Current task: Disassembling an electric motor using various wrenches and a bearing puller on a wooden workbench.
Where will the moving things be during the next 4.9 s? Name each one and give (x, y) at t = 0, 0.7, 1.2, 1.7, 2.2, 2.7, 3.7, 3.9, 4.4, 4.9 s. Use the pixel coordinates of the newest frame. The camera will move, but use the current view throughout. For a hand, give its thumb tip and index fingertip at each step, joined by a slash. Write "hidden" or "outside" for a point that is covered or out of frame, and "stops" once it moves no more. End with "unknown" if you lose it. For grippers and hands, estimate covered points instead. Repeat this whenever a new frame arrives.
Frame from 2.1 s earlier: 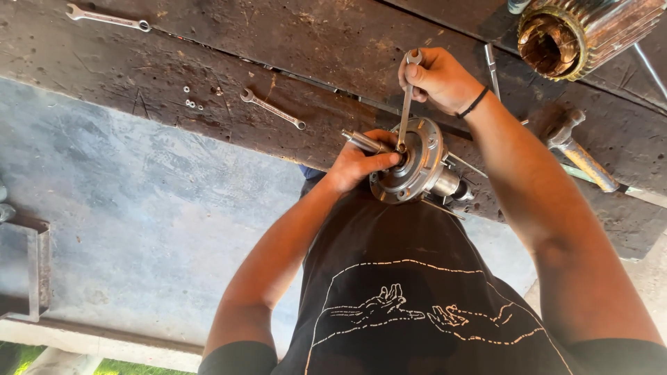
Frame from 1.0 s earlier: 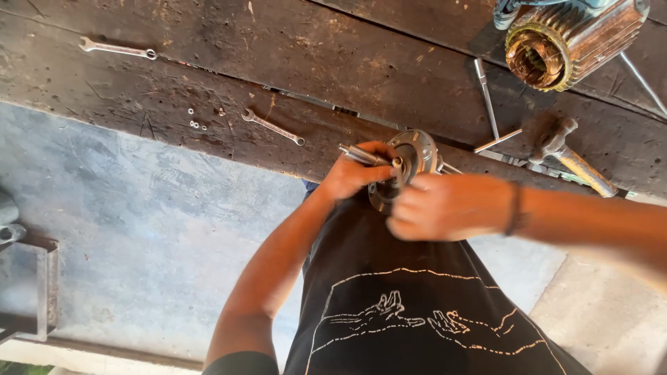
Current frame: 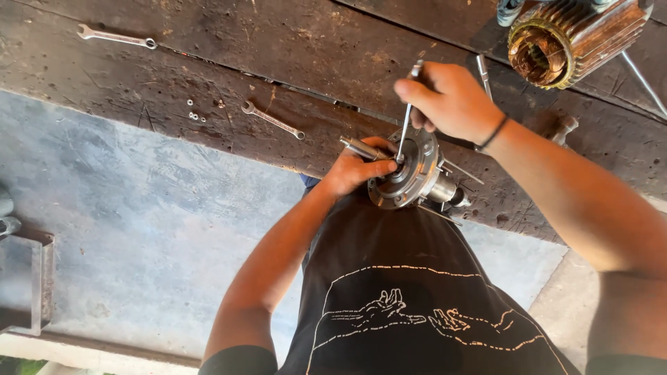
motor rotor with shaft and round end cover: (409, 172) (408, 167) (405, 168) (406, 188) (405, 167) stops
large combination wrench: (407, 112) (391, 111) (397, 114) (347, 129) (403, 186) (419, 171) (396, 108) (389, 111) (378, 114) (433, 182)
right hand: (402, 87)/(409, 104) (368, 83)/(388, 107) (378, 76)/(391, 98) (346, 135)/(368, 137) (414, 219)/(413, 210) (438, 187)/(431, 184) (383, 78)/(390, 95) (371, 81)/(391, 100) (360, 104)/(379, 103) (438, 197)/(440, 195)

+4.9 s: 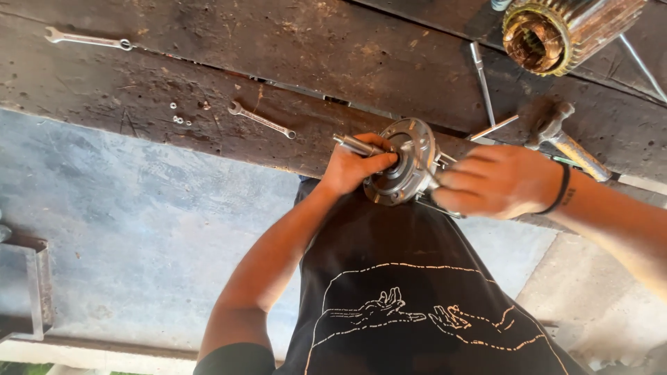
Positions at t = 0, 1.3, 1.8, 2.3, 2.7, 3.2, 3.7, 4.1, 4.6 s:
motor rotor with shaft and round end cover: (403, 164) (401, 171) (400, 162) (395, 157) (401, 162) (402, 174) (397, 177) (396, 177) (404, 160)
large combination wrench: (431, 179) (339, 95) (420, 179) (406, 174) (357, 5) stops
left hand: (394, 159)/(391, 153) (389, 159)/(388, 146) (390, 156)/(387, 144) (391, 157)/(388, 145) (388, 156)/(385, 144) (380, 160)/(379, 140) (377, 157)/(378, 138) (373, 155)/(373, 143) (369, 168)/(360, 165)
right hand: (438, 195)/(439, 193) (343, 115)/(362, 118) (457, 201)/(443, 191) (401, 196)/(413, 181) (431, 97)/(416, 80) (387, 143)/(400, 143) (388, 150)/(400, 144) (387, 148)/(402, 143) (375, 47)/(386, 45)

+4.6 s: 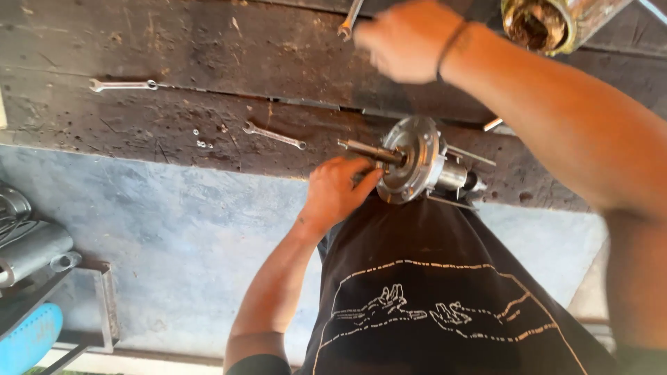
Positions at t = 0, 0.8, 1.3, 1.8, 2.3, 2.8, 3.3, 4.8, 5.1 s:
large combination wrench: (353, 14) (410, 68) (459, 115) (425, 124) (425, 124) (419, 120) (327, 234) (481, 153) (484, 154)
left hand: (377, 173)/(369, 172) (377, 159)/(384, 161) (393, 162)/(391, 147) (399, 174)/(397, 159) (397, 172)/(399, 161) (397, 170)/(396, 160) (344, 168)/(344, 157) (407, 153)/(402, 148) (356, 177)/(363, 176)

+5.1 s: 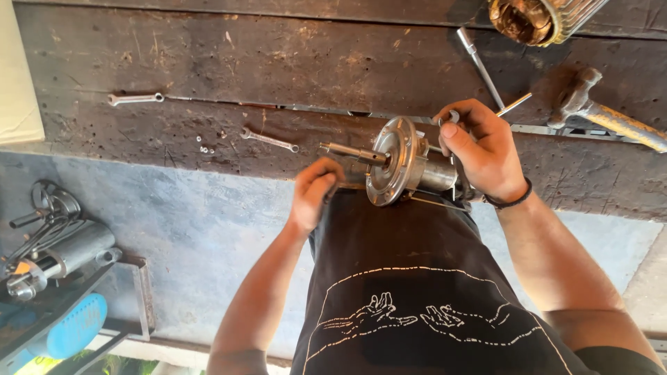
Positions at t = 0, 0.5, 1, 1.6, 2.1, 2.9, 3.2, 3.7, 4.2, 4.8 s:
motor rotor with shaft and round end cover: (401, 162) (403, 161) (399, 161) (398, 161) (396, 161) (395, 166) (389, 181) (384, 154) (410, 131) hidden
large combination wrench: (454, 151) (423, 149) (429, 145) (416, 158) (414, 158) (416, 154) (390, 174) (253, 111) (222, 103) (222, 103)
left hand: (336, 176)/(344, 175) (374, 153)/(365, 155) (373, 176)/(367, 166) (386, 151)/(371, 153) (387, 153)/(368, 153) (365, 191)/(377, 180) (358, 222)/(376, 217) (231, 137)/(242, 148) outside outside
right hand: (443, 124)/(438, 124) (433, 127)/(436, 129) (455, 112)/(448, 118) (438, 126)/(430, 136) (432, 127)/(425, 136) (434, 146)/(430, 139) (389, 181)/(386, 175) (374, 133)/(385, 112) (334, 186)/(339, 167) (307, 178)/(315, 160)

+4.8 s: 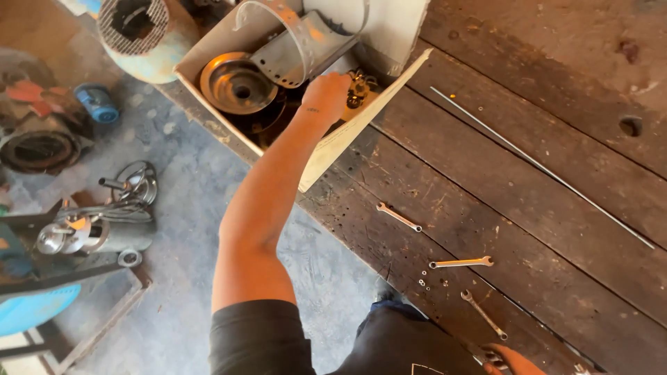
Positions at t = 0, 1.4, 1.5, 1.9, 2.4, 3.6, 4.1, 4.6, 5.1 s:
left hand: (335, 94)/(339, 88) outside outside outside outside outside outside outside outside
right hand: (484, 361)/(483, 344) outside outside outside outside outside outside outside outside

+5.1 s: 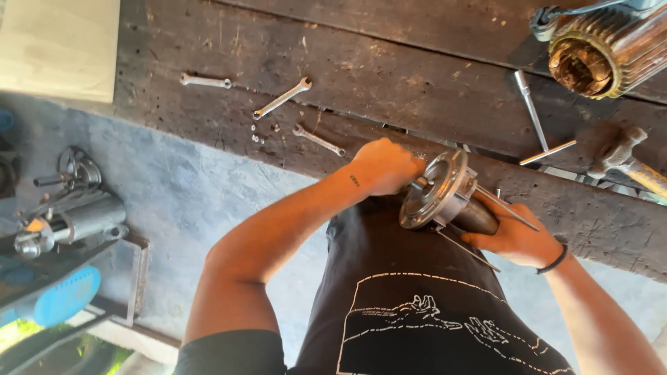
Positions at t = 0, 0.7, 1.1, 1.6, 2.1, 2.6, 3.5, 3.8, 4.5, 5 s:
motor rotor with shaft and round end cover: (440, 192) (443, 195) (443, 196) (441, 187) (438, 191) (437, 188) (440, 195) (441, 191) (460, 198) (430, 186)
left hand: (398, 173)/(403, 176) (404, 174)/(408, 172) (402, 176)/(405, 177) (399, 174)/(403, 175) (398, 173)/(400, 175) (395, 168)/(399, 170) (399, 173)/(406, 175) (396, 173)/(404, 175) (334, 121)/(310, 134) (392, 184)/(403, 160)
right hand: (465, 236)/(467, 193) (468, 242)/(463, 202) (467, 239)/(469, 194) (465, 238)/(472, 193) (466, 235)/(470, 199) (466, 234)/(469, 206) (469, 243)/(466, 217) (472, 239)/(467, 211) (475, 241)/(489, 204) (456, 229)/(466, 194)

